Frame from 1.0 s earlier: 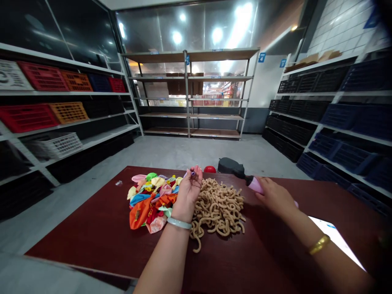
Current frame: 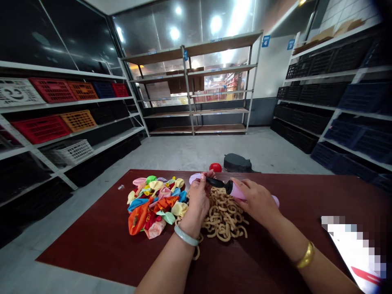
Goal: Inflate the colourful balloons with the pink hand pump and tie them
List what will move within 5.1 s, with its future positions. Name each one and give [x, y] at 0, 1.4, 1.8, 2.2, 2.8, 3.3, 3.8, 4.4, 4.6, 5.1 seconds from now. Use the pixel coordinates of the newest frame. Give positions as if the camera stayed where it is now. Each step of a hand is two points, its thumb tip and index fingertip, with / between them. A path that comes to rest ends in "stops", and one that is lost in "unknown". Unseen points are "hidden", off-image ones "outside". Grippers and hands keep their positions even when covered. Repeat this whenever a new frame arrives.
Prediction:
lilac balloon: [195, 178] [197, 179] [184, 173] [176, 167] [189, 179] [167, 176] [168, 181] [146, 177] [150, 179] [174, 181]
pink hand pump: [241, 191] [241, 196] [236, 196] [239, 196] [236, 202] [230, 205] [230, 207] [233, 206] [236, 204] [230, 206]
left hand: [205, 174]/[207, 174] [208, 175]/[211, 176] [197, 171]/[197, 176] [192, 170]/[195, 173] [207, 178]/[211, 186] [186, 170]/[188, 184] [189, 172]/[192, 187] [173, 168]/[175, 181] [177, 169]/[180, 182] [199, 174]/[200, 189]
right hand: [238, 196]/[233, 179] [235, 200]/[232, 180] [234, 203]/[231, 181] [236, 202]/[236, 184] [227, 207]/[229, 187] [225, 211]/[227, 190] [226, 211]/[228, 192] [229, 210]/[229, 191] [230, 208]/[232, 190] [226, 211]/[227, 192]

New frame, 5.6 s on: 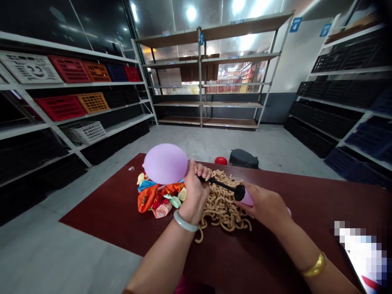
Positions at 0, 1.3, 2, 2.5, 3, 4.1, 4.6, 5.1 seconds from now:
lilac balloon: [166, 164] [191, 166] [157, 159] [188, 163] [156, 162] [176, 164] [148, 158] [183, 165]
pink hand pump: [249, 197] [238, 198] [249, 193] [243, 197] [253, 195] [246, 198] stops
left hand: [194, 159]/[197, 172] [209, 165]/[213, 180] [188, 155]/[188, 167] [218, 166]/[217, 180] [189, 157]/[192, 172] [209, 164]/[211, 179] [190, 157]/[190, 170] [214, 167]/[216, 180]

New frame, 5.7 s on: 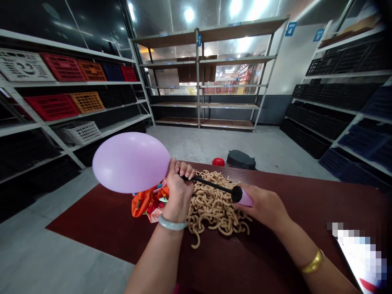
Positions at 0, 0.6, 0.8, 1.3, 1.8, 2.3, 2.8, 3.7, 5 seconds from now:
lilac balloon: [131, 163] [178, 166] [152, 157] [164, 164] [143, 160] [168, 167] [151, 163] [168, 163] [173, 161]
left hand: [179, 157]/[179, 171] [216, 170]/[219, 185] [196, 160]/[197, 175] [204, 165]/[206, 179] [188, 159]/[191, 174] [207, 167]/[209, 180] [195, 161]/[198, 176] [207, 166]/[210, 180] [213, 168]/[213, 181]
right hand: [238, 203]/[240, 184] [233, 206]/[234, 188] [237, 204]/[237, 185] [236, 204]/[238, 185] [235, 204]/[236, 186] [236, 203]/[238, 186] [235, 204]/[235, 186] [234, 204]/[235, 186] [233, 204]/[229, 186]

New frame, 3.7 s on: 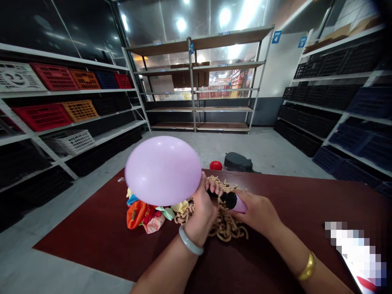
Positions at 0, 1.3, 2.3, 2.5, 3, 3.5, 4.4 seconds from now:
lilac balloon: [163, 171] [168, 169] [152, 167] [144, 169] [182, 155] [243, 165] [259, 157]
pink hand pump: [241, 204] [239, 206] [241, 205] [253, 192] [277, 199] [293, 227] [293, 227]
left hand: [202, 172]/[206, 187] [208, 174]/[209, 187] [190, 168]/[192, 180] [182, 165]/[185, 174] [210, 172]/[213, 182] [252, 208]/[246, 223] [248, 196]/[249, 208]
right hand: [231, 209]/[232, 191] [231, 209]/[226, 190] [233, 208]/[228, 191] [246, 196]/[243, 181] [258, 190]/[260, 186] unknown

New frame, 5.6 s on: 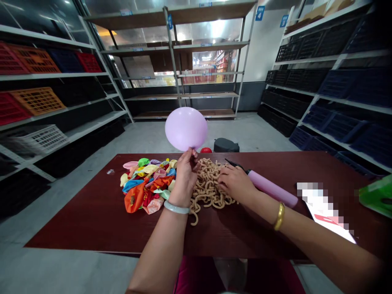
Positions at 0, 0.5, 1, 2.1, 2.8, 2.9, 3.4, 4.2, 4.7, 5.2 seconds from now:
lilac balloon: [186, 129] [194, 131] [211, 138] [207, 126] [208, 129] [212, 120] [222, 124] [221, 136] [217, 143] [223, 136]
tan curved balloon clip: hidden [220, 149] [205, 157] [208, 159] [203, 153] [206, 152] [205, 153] [220, 165] [222, 168] [223, 163]
left hand: [193, 149]/[194, 154] [197, 150]/[199, 156] [208, 156]/[210, 156] [203, 153]/[207, 159] [212, 155]/[206, 160] [214, 150]/[207, 158] [209, 152]/[209, 160] [219, 162]/[221, 168] [221, 166]/[222, 171] [223, 163]/[226, 167]
right hand: [219, 184]/[220, 183] [223, 142]/[221, 146] [206, 159]/[206, 159] [209, 158]/[211, 163] [214, 159]/[213, 165] [211, 154]/[204, 157] [216, 156]/[214, 161] [225, 163]/[222, 164] [223, 165]/[224, 166] [229, 160]/[227, 162]

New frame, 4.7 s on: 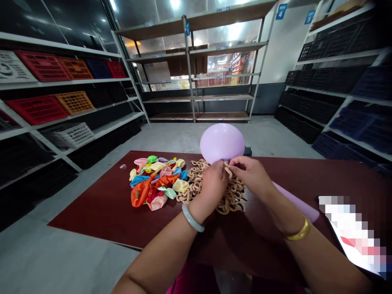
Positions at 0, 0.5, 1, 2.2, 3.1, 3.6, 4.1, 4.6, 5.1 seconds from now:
lilac balloon: [222, 143] [228, 134] [229, 131] [228, 138] [217, 130] [197, 150] hidden hidden hidden
pink hand pump: [292, 200] [292, 200] [292, 200] [292, 200] [292, 200] [292, 200] [292, 200] [292, 200] [270, 177]
tan curved balloon clip: [228, 170] [229, 165] [228, 165] [240, 162] hidden hidden hidden hidden hidden
pale yellow balloon: [180, 163] [180, 163] [180, 163] [180, 163] [180, 163] [180, 163] [199, 161] [221, 160] [192, 157]
left hand: [227, 168]/[228, 173] [229, 165]/[233, 169] [229, 164]/[232, 169] [237, 169]/[235, 179] [220, 162]/[219, 157] [210, 158]/[214, 152] [192, 149]/[184, 144] [214, 159]/[213, 164] [193, 153]/[194, 150]
right hand: [230, 168]/[230, 169] [235, 162]/[233, 164] [235, 163]/[235, 160] [244, 155]/[245, 158] [223, 147]/[227, 153] unknown

